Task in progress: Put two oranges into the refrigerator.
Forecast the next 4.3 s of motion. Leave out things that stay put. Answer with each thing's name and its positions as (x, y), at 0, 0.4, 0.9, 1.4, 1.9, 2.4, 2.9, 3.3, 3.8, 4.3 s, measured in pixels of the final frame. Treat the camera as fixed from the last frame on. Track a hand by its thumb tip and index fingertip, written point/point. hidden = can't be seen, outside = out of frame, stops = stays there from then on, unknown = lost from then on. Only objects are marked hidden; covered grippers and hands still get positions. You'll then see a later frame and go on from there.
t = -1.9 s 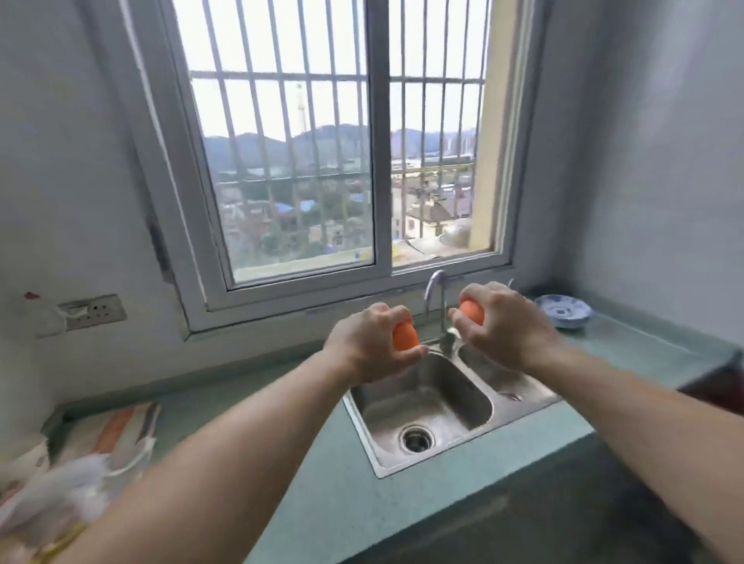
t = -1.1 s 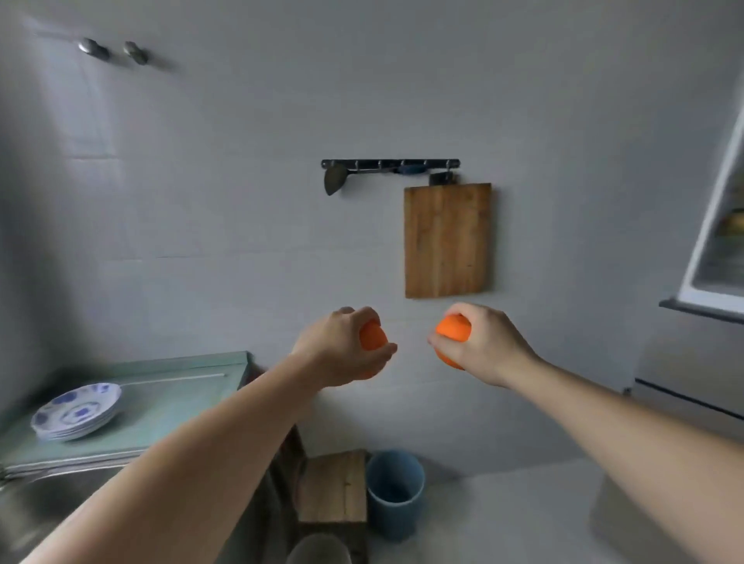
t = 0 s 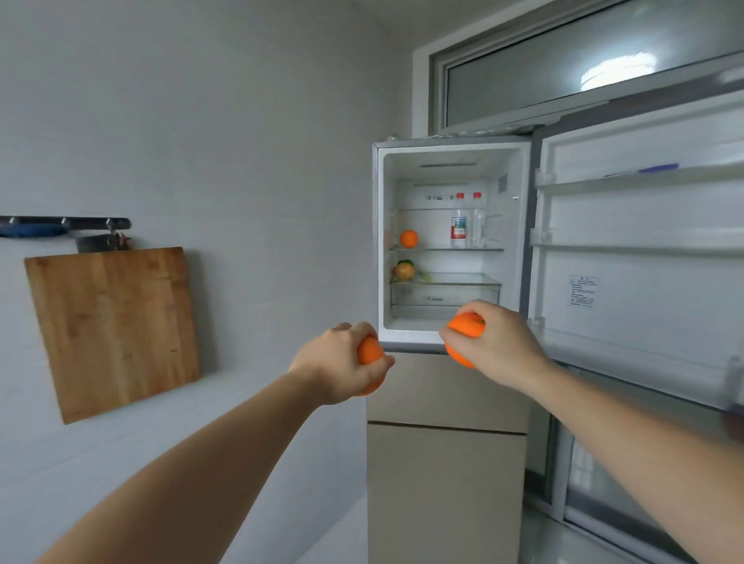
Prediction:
round orange: (369, 357) (379, 301) (408, 276) (416, 246) (412, 234) (417, 238) stops
slightly flattened orange: (466, 336) (435, 292) (450, 275) (449, 248) (439, 233) (437, 238) stops
left hand: (392, 354)/(376, 334) (395, 309)/(384, 287) (417, 285)/(409, 261) (424, 253)/(415, 234) (416, 238)/(407, 225) (422, 239)/(412, 227) (429, 238)/(425, 227) (426, 242)/(423, 227) (427, 241)/(424, 226) (428, 250)/(429, 239)
right hand: (443, 330)/(454, 325) (418, 284)/(429, 277) (438, 263)/(446, 266) (438, 247)/(451, 238) (432, 230)/(441, 224) (431, 235)/(440, 231) (434, 239)/(442, 233) stops

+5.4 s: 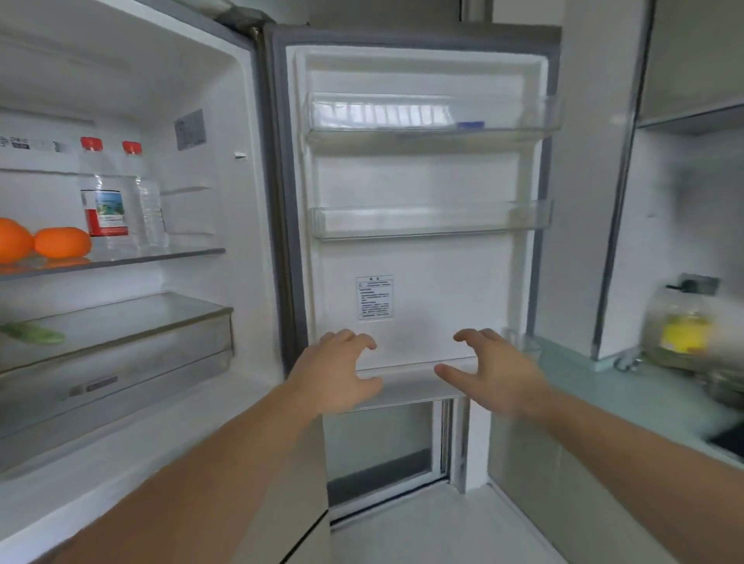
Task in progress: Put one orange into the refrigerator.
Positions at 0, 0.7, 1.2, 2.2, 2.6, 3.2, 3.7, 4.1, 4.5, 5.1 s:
left hand: (381, 376)/(378, 341) (675, 461)/(693, 415) unknown
right hand: (436, 362)/(453, 333) outside unknown

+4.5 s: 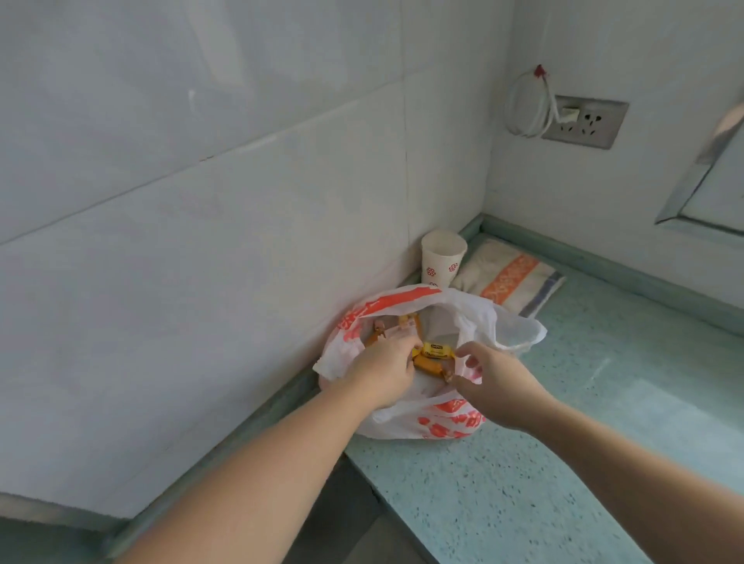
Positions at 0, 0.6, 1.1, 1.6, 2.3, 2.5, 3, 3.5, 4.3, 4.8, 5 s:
round orange: hidden hidden (352, 379) (361, 353) (382, 295) (431, 270) outside hidden hidden hidden hidden
left hand: (412, 358)/(422, 342) (358, 374)/(364, 354) (353, 393)/(354, 361) (370, 371)/(364, 324) (406, 325)/(396, 268) (461, 310)/(453, 238) outside unknown
right hand: (452, 372)/(450, 348) (406, 369)/(401, 356) (396, 359)/(392, 341) (379, 355)/(372, 333) (441, 286)/(445, 303) (521, 241)/(543, 282) outside unknown

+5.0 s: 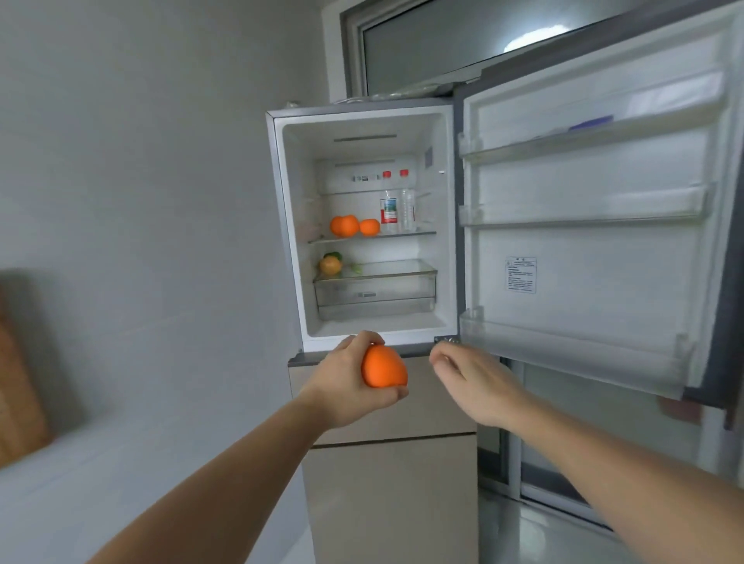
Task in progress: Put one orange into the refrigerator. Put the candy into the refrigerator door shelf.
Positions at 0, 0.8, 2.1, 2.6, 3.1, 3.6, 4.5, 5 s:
round orange: (382, 367) (418, 297) (428, 265) (374, 238) (345, 216) (339, 222) (328, 224) (328, 224)
pale pink wrapped candy: (399, 373) (481, 305) (499, 343) stops
left hand: (406, 390)/(385, 341) (437, 315)/(428, 284) (439, 284)/(429, 251) (374, 252)/(372, 226) (341, 217)/(343, 209) (332, 223)/(336, 214) (356, 247)/(358, 232) (394, 278)/(400, 263)
right hand: (436, 355)/(433, 369) (464, 305)/(470, 302) (430, 264)/(436, 257) (371, 246)/(374, 224) (339, 227)/(348, 209) (336, 228)/(341, 216) (369, 242)/(377, 230) (420, 277)/(430, 260)

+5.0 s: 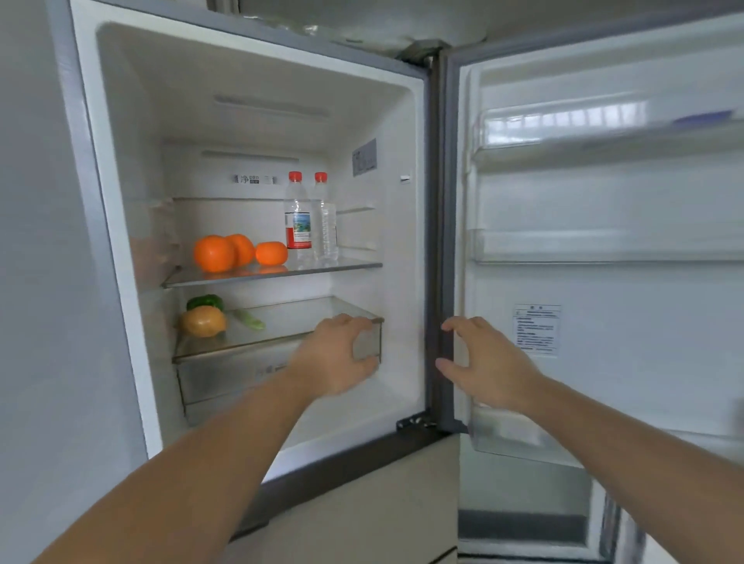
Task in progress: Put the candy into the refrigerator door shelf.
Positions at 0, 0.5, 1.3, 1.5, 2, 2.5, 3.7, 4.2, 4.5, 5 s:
left hand: (375, 357)/(374, 325) (539, 410)/(547, 368) unknown
right hand: (435, 357)/(440, 320) (653, 447)/(682, 399) unknown

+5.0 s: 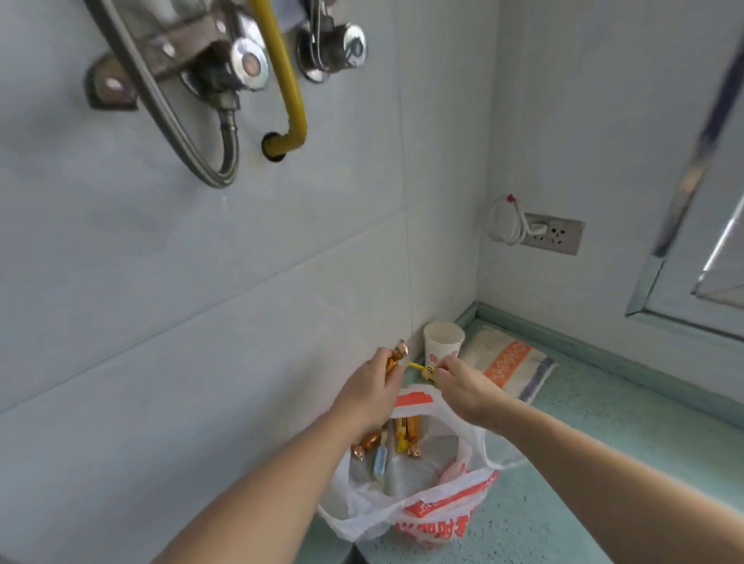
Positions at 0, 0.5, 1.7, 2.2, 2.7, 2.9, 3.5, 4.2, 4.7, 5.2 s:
gold foil wrapped candy: (394, 359) (427, 378) hidden hidden hidden hidden hidden hidden hidden hidden
yellow wrapped candy: (425, 371) (536, 383) hidden hidden hidden hidden hidden hidden hidden hidden
left hand: (402, 362)/(399, 363) (455, 372)/(440, 403) unknown
right hand: (435, 370)/(436, 384) (536, 393)/(536, 405) unknown

